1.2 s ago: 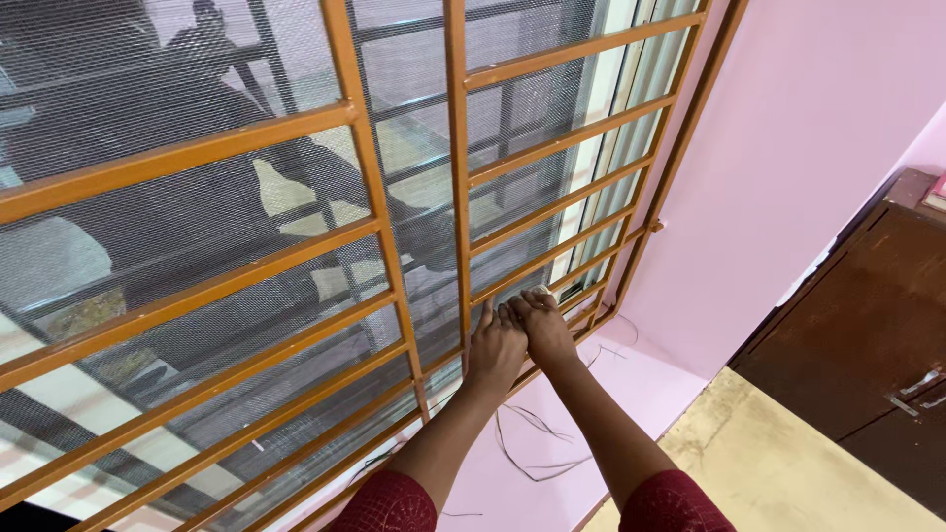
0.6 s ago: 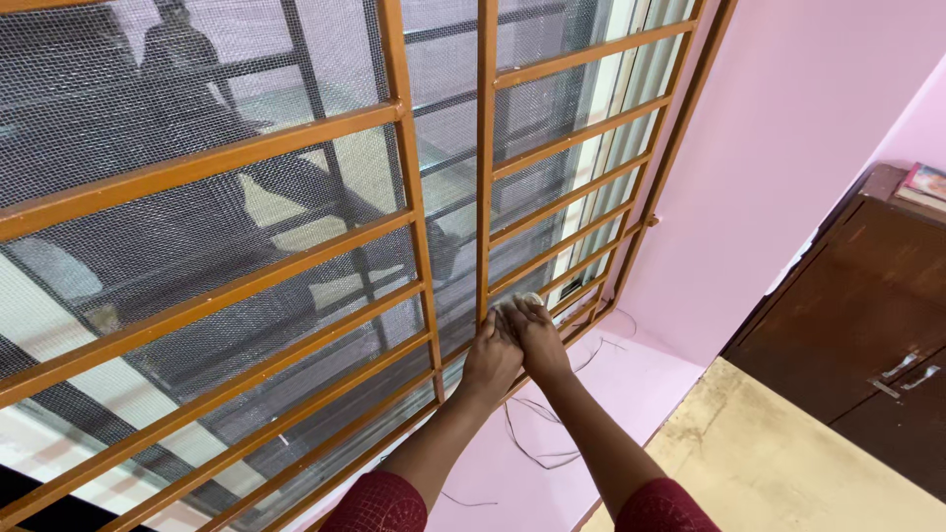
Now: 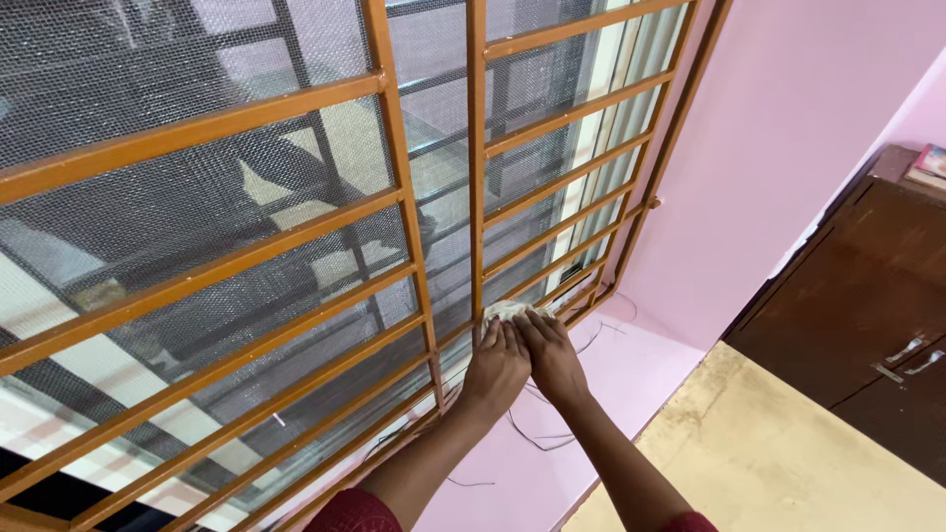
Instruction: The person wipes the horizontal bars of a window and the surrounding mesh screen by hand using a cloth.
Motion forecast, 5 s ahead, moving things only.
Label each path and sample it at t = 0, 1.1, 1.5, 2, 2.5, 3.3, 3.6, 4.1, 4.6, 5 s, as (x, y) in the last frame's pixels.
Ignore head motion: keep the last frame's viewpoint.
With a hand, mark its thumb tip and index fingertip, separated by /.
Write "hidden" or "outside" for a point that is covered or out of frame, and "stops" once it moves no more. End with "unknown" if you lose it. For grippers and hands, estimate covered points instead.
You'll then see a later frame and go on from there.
white cloth: (510, 312) (488, 331) (487, 335) (506, 323) (535, 299) (580, 265) (589, 255) (599, 252) (573, 275) (537, 309)
left hand: (511, 352)/(511, 326) (488, 367)/(483, 352) (491, 365)/(485, 351) (503, 352)/(496, 330) (531, 327)/(525, 303) (574, 291)/(568, 268) (585, 281)/(579, 258) (594, 269)/(582, 268) (558, 306)/(560, 284) (526, 337)/(524, 313)
right hand: (521, 343)/(514, 319) (496, 359)/(484, 333) (497, 354)/(484, 330) (517, 345)/(502, 318) (548, 315)/(533, 292) (589, 276)/(578, 258) (602, 263)/(590, 245) (605, 261)/(597, 241) (577, 293)/(569, 273) (542, 326)/(535, 317)

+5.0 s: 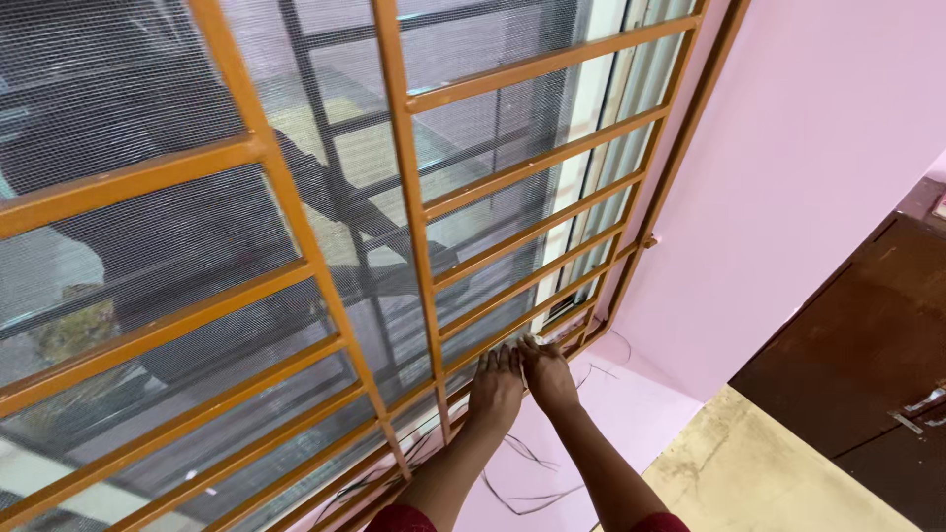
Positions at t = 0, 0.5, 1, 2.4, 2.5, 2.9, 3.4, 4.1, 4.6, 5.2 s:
white cloth: (525, 344) (496, 362) (479, 369) (485, 389) (490, 387) (511, 373) (552, 341) (582, 329) (526, 369) (473, 400)
left hand: (511, 374)/(511, 348) (487, 398)/(484, 368) (482, 409)/(477, 383) (475, 430)/(470, 415) (479, 426)/(474, 409) (504, 412)/(499, 398) (546, 379)/(540, 358) (572, 364)/(563, 338) (526, 418)/(518, 397) (479, 452)/(472, 439)
right hand: (528, 363)/(522, 353) (497, 381)/(494, 369) (489, 399)/(484, 377) (485, 413)/(472, 391) (488, 412)/(474, 392) (512, 396)/(498, 374) (553, 358)/(544, 339) (575, 349)/(569, 331) (535, 395)/(522, 372) (480, 424)/(467, 407)

